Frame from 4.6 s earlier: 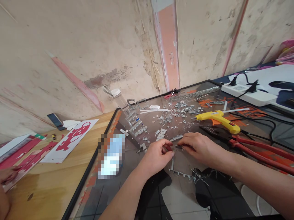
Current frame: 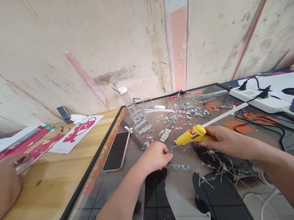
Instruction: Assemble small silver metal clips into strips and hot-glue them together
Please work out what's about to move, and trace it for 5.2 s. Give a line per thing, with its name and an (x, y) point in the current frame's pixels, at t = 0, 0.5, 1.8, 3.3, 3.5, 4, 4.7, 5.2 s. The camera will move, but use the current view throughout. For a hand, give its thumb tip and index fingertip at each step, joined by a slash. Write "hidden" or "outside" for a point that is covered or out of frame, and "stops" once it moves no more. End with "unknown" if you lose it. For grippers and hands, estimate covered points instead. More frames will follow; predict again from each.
yellow hot glue gun: (193, 135) (192, 137) (192, 136) (192, 136) (194, 132) (199, 120) (208, 122) (214, 124)
L-shaped silver clip assembly: (176, 166) (174, 166) (176, 165) (177, 166) (177, 166) (179, 164) (183, 161) (185, 155)
left hand: (170, 156)/(167, 161) (169, 154)/(165, 161) (174, 156)/(167, 159) (174, 154)/(168, 160) (173, 155)/(168, 159) (175, 154)/(171, 152) (176, 159)/(178, 155) (179, 156)/(181, 153)
right hand: (199, 142)/(201, 142) (197, 143)/(199, 144) (197, 143)/(198, 143) (199, 143)/(199, 142) (198, 139)/(198, 138) (200, 129)/(199, 126) (213, 125)/(214, 119) (189, 151)/(186, 146)

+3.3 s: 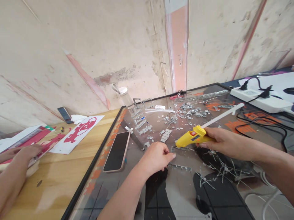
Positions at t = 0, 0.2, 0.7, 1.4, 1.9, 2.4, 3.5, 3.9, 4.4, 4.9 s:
yellow hot glue gun: (193, 136) (195, 132) (200, 121) (208, 122) (215, 124) stops
L-shaped silver clip assembly: (178, 167) (178, 167) (180, 165) (184, 162) (186, 155) (188, 155) (188, 155) (189, 163) (190, 168) (189, 170)
left hand: (175, 155)/(169, 160) (174, 155)/(169, 160) (176, 155)/(172, 153) (177, 159)/(178, 156) (180, 157)/(182, 153) (183, 157)/(184, 157) (185, 154)/(184, 156) (188, 157)/(188, 157) (188, 161)/(189, 158) (186, 163)/(188, 158)
right hand: (200, 143)/(200, 143) (199, 139)/(199, 139) (201, 130)/(200, 126) (214, 125)/(215, 120) (190, 152)/(186, 146) (187, 151)/(186, 153) (187, 150)/(185, 149) (190, 148)/(186, 148) (188, 149)/(185, 151) (191, 142)/(189, 141)

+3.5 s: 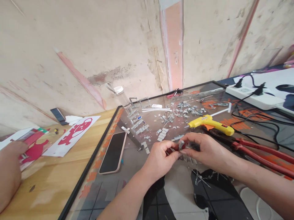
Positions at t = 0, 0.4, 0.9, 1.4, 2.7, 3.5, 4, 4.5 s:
L-shaped silver clip assembly: (184, 154) (185, 162) (186, 167) (186, 169) (186, 164) (179, 167) (176, 168) (174, 144)
left hand: (181, 153)/(180, 156) (184, 156)/(184, 156) (184, 160)/(185, 157) (183, 162)/(185, 157) (181, 157)/(181, 151) (178, 158)/(179, 151) (180, 158)/(173, 134) (176, 148)/(178, 143)
right hand: (184, 149)/(181, 149) (186, 147)/(182, 147) (184, 148)/(182, 150) (187, 141)/(185, 140) (191, 140)/(189, 141) (189, 138)/(181, 134) (181, 158)/(173, 158) (183, 147)/(181, 148)

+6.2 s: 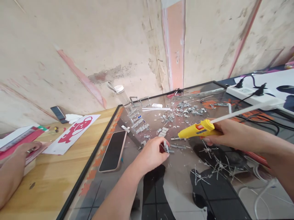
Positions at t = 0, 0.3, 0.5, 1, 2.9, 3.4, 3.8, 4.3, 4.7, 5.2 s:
yellow hot glue gun: (199, 130) (193, 136) (192, 137) (191, 139) (202, 115) (216, 117) (217, 120) stops
right hand: (204, 138)/(202, 136) (200, 144)/(194, 141) (197, 145)/(193, 144) (196, 147)/(192, 145) (202, 121)/(203, 118) (216, 116)/(220, 121) (181, 141)/(182, 142) (181, 146)/(179, 148) (182, 150)/(181, 152) (182, 150)/(182, 153)

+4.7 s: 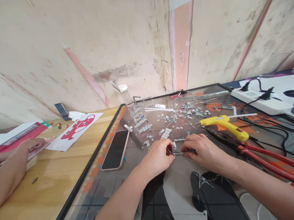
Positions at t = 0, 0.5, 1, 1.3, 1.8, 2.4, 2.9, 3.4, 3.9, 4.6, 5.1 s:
L-shaped silver clip assembly: (174, 147) (175, 148) (175, 149) (175, 149) (176, 149) (176, 149) (178, 151) (181, 153) (177, 147) stops

